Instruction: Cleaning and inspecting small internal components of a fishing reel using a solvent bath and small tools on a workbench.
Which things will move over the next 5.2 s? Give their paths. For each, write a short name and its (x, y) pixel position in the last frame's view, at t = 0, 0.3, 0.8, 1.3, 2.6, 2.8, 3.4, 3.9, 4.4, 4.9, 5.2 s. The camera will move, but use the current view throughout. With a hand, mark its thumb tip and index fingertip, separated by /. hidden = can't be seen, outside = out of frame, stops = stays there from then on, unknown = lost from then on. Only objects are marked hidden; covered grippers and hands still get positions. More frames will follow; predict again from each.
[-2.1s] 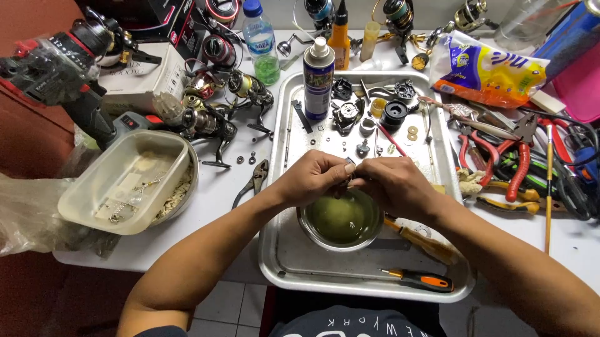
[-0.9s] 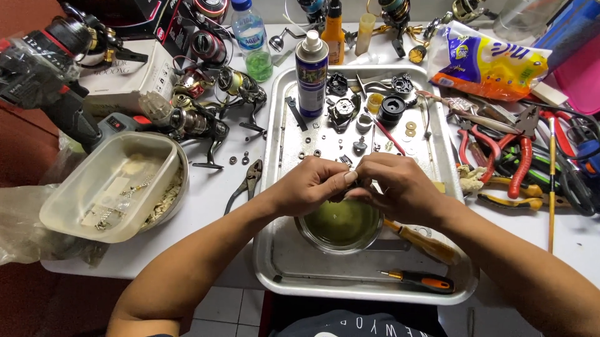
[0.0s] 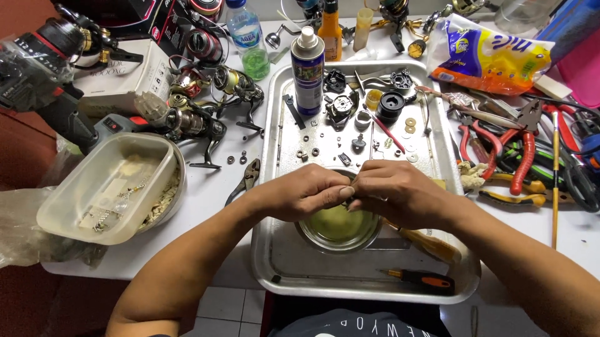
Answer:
small metal bearing ring: hidden hidden hidden hidden (345, 196) (340, 183) (343, 168) (351, 178) (358, 189) (358, 203) (358, 212)
small grey-green sandpaper piece: hidden hidden hidden hidden hidden hidden (378, 144) hidden hidden hidden (365, 211)
left hand: (351, 187)/(334, 209) (351, 195)/(328, 214) (351, 190)/(335, 210) (351, 198)/(329, 217) (346, 184)/(335, 212) (337, 170)/(335, 200) (333, 162)/(344, 187) (353, 186)/(354, 214) (349, 186)/(356, 212) (355, 199)/(345, 217) (354, 204)/(338, 218)
right hand: (348, 201)/(358, 203) (349, 205)/(355, 210) (341, 212)/(359, 206) (346, 213)/(358, 216) (354, 189)/(363, 202) (391, 144)/(386, 171) (385, 147)/(376, 174) (361, 195)/(364, 207) (356, 199)/(352, 211) (363, 215)/(364, 216) (366, 217)/(365, 212)

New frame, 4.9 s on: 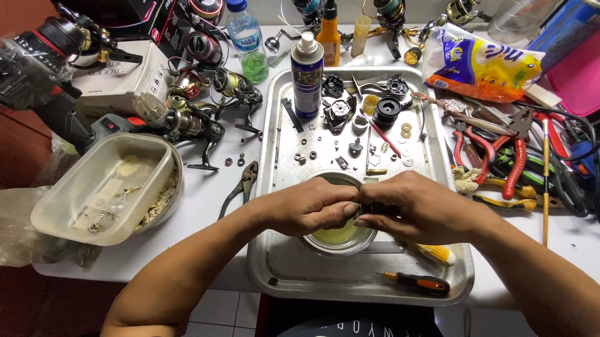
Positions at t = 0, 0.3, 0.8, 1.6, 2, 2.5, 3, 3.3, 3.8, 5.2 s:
left hand: (353, 201)/(344, 219) (353, 208)/(336, 221) (353, 212)/(340, 225) (351, 222)/(336, 235) (349, 214)/(340, 229) (352, 205)/(339, 220) (353, 207)/(339, 224) (352, 218)/(342, 236) (349, 223)/(327, 234) (351, 226)/(331, 236)
right hand: (361, 218)/(362, 219) (364, 220)/(363, 215) (356, 223)/(360, 220) (355, 228)/(365, 231) (349, 226)/(363, 220) (353, 216)/(370, 216) (349, 221)/(365, 218) (345, 233)/(365, 226) (344, 231)/(366, 232) (345, 241)/(362, 235)

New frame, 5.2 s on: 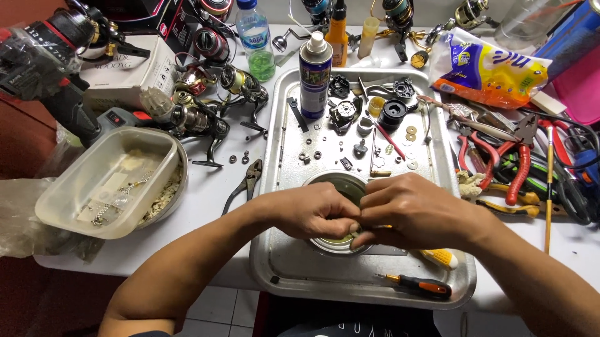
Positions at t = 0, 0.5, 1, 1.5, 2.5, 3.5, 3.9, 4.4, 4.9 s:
small metal bearing ring: hidden (354, 228) (353, 199) (356, 195) (373, 201) (367, 205) stops
small grey-green sandpaper piece: hidden hidden (372, 166) (377, 167) (378, 205) (371, 208) stops
left hand: (356, 226)/(336, 235) (352, 228)/(325, 238) (347, 197)/(344, 223) (349, 194)/(358, 208) (363, 203)/(374, 192) (362, 206)/(371, 200) stops
right hand: (350, 240)/(367, 236) (359, 224)/(370, 226) (389, 170)/(371, 168) (392, 175)/(383, 175) (380, 205)/(379, 218) (376, 210)/(370, 216) (378, 210)/(369, 216) (376, 208)/(374, 219) (375, 213)/(372, 222)

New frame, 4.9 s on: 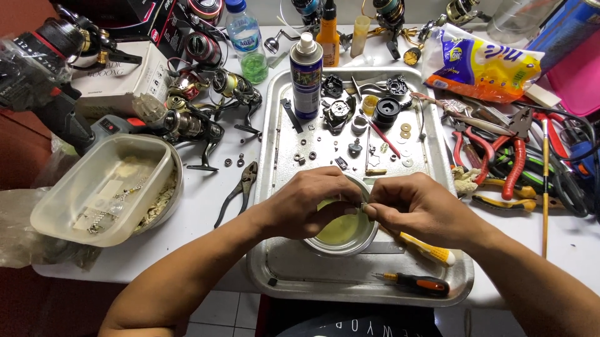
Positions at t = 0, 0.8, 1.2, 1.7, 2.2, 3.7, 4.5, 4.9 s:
small grey-green sandpaper piece: (367, 210) (373, 195) (372, 188) (356, 202) hidden hidden hidden (374, 183)
left hand: (354, 209)/(363, 203) (355, 207)/(357, 200) (359, 206)/(360, 200) (355, 212)/(356, 185) (360, 216)/(368, 186) (351, 216)/(366, 176) (348, 221)/(372, 181) (352, 208)/(356, 169)
right hand: (369, 212)/(366, 222) (386, 200)/(375, 187) (381, 194)/(371, 189) (362, 205)/(367, 213) (365, 204)/(346, 224) (371, 202)/(360, 213) (354, 215)/(360, 227) (389, 187)/(372, 192)

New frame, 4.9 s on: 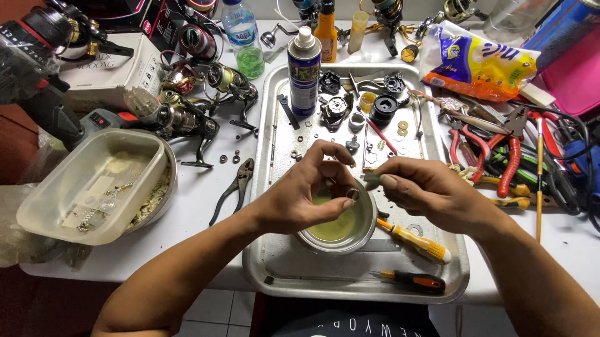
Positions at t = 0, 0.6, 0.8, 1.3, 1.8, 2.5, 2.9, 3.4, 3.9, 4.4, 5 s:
small grey-green sandpaper piece: (372, 180) (344, 207) (344, 210) (349, 212) (364, 191) (358, 193) (358, 193) hidden hidden hidden (369, 183)
left hand: (350, 205)/(355, 165) (351, 218)/(368, 183) (348, 224)/(368, 190) (352, 222)/(370, 192) (349, 208)/(358, 171) (355, 205)/(363, 162) (358, 207)/(363, 162) (349, 213)/(374, 173) (348, 215)/(377, 175) (346, 215)/(375, 171) (354, 197)/(357, 160)
right hand: (387, 183)/(370, 189) (355, 214)/(363, 225) (359, 216)/(363, 227) (360, 217)/(364, 230) (376, 194)/(373, 206) (366, 199)/(368, 211) (369, 193)/(372, 208) (359, 205)/(362, 223) (355, 209)/(361, 227) (350, 206)/(359, 222) (378, 183)/(375, 205)

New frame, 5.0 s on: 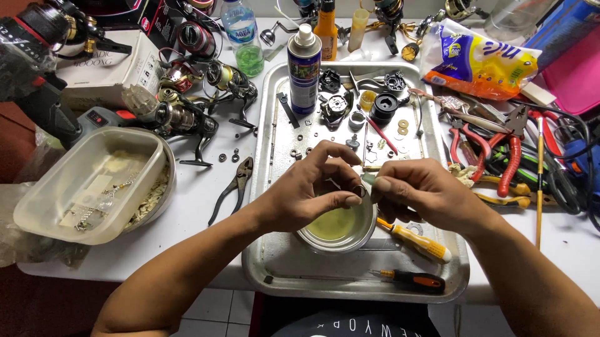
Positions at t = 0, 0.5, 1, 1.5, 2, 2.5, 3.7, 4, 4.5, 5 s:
small grey-green sandpaper piece: (369, 183) (357, 200) (352, 202) (365, 183) (345, 201) (349, 202) hidden hidden (388, 158) (350, 204)
left hand: (355, 197)/(358, 159) (361, 213)/(368, 169) (361, 215)/(370, 168) (355, 203)/(357, 154) (359, 211)/(372, 165) (356, 208)/(368, 165) (357, 196)/(363, 186) (355, 201)/(360, 190) (351, 197)/(359, 182) (358, 215)/(368, 166)
right hand: (378, 183)/(376, 205) (365, 206)/(365, 224) (362, 207)/(363, 225) (376, 179)/(372, 202) (358, 200)/(365, 222) (362, 200)/(366, 222) (363, 206)/(367, 198) (366, 205)/(366, 203) (402, 165)/(393, 176) (365, 206)/(361, 220)

